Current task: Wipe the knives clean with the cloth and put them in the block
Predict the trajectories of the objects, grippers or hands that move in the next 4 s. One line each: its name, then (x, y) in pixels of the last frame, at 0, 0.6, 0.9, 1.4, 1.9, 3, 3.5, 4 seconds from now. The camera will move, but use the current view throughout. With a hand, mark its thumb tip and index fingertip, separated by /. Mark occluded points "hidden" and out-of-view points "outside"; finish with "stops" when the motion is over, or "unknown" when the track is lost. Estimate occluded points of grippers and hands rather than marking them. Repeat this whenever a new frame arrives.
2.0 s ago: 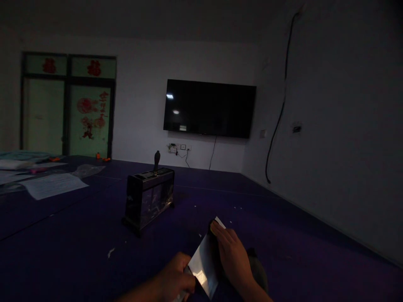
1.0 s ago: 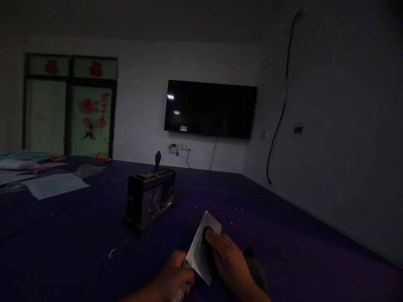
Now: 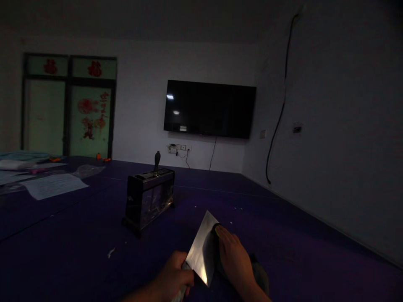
right hand: (223, 242)/(215, 228) (219, 254)/(206, 244) (218, 257)/(202, 243) (211, 252)/(197, 241) (217, 255)/(202, 240) (213, 262)/(196, 249) (211, 261)/(194, 249) (215, 260)/(199, 247)

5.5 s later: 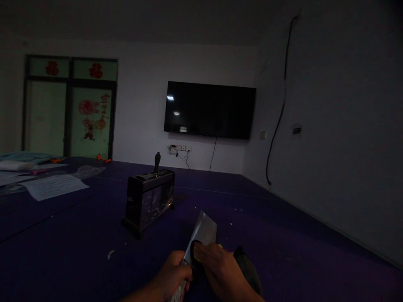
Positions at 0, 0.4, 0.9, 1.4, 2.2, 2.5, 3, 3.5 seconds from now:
steel cleaver with patterned handle: (192, 250) (192, 252) (194, 250) (191, 251) (191, 247) (191, 246) (194, 246) (192, 212)
gray and yellow cloth: (236, 265) (237, 265) (239, 267) (235, 265) (235, 266) (239, 267) (245, 268) (252, 267)
left hand: (190, 275)/(193, 270) (192, 276)/(193, 272) (189, 274)/(192, 269) (189, 277)/(193, 271) (186, 270)/(191, 265) (188, 265)/(189, 265) (190, 269)/(190, 267) (187, 235)/(184, 222)
right hand: (206, 265)/(190, 256) (206, 261)/(191, 249) (214, 265)/(200, 259) (207, 267)/(192, 260) (208, 272)/(191, 266) (212, 268)/(198, 264) (219, 255)/(207, 247) (225, 257)/(212, 250)

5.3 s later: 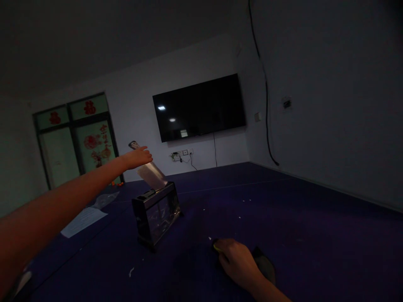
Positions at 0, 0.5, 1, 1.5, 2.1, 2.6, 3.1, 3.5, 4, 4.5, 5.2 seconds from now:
steel cleaver with patterned handle: (149, 169) (163, 178) stops
gray and yellow cloth: (251, 261) (253, 261) (252, 259) (253, 260) (231, 259) (223, 261) (215, 263) stops
black-handled honing steel: (153, 180) (153, 180) (153, 180) (150, 169) (186, 225) (207, 240) (208, 243) (210, 243) stops
left hand: (145, 160)/(149, 165) (170, 179)/(172, 176) (168, 183)/(174, 182) (156, 158)/(154, 158) (205, 261)/(211, 262) (218, 287)/(215, 292) (218, 291)/(216, 293) (202, 268)/(203, 255) (215, 277)/(214, 276) (216, 286)/(215, 281) (210, 266)/(214, 276)
right hand: (224, 256)/(215, 255) (225, 256)/(216, 254) (225, 257)/(216, 256) (225, 257)/(216, 256) (220, 235)/(214, 232) unknown

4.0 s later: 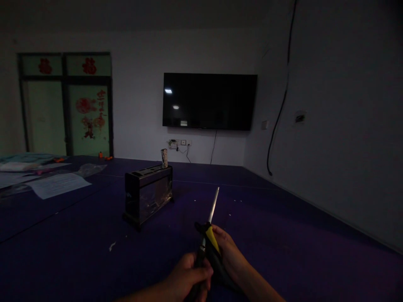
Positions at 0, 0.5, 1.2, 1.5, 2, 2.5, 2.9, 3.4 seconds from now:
black-handled honing steel: (207, 233) (206, 233) (207, 234) (210, 235) (209, 237) (207, 237) (206, 237) (212, 239)
left hand: (213, 269)/(208, 267) (213, 278)/(209, 272) (207, 257)/(207, 267) (209, 260)/(208, 268) (212, 269)/(207, 278) (209, 265)/(207, 275) (208, 259)/(207, 272) (212, 268)/(208, 281)
right hand: (209, 233)/(206, 231) (208, 235)/(206, 241) (205, 241)/(203, 242) (210, 232)/(206, 237) (210, 230)/(207, 237) (210, 230)/(205, 238) (208, 234)/(202, 242) (214, 228)/(211, 235)

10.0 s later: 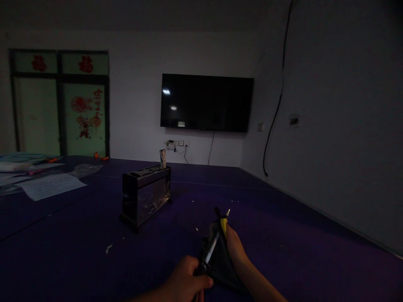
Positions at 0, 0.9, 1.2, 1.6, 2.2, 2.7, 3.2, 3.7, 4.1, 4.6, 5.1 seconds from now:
gray and yellow cloth: (220, 254) (228, 255) (225, 256) (223, 255) stops
left hand: (215, 283)/(206, 284) (209, 295)/(204, 291) (213, 291)/(207, 291) (214, 284)/(207, 288) (214, 282)/(207, 286) (214, 281)/(207, 285) (215, 281)/(206, 285) (215, 281)/(207, 285) (213, 289)/(205, 292) (212, 289)/(205, 293) (213, 287)/(207, 289)
right hand: (223, 221)/(216, 231) (234, 220)/(227, 226) (230, 221)/(223, 230) unknown

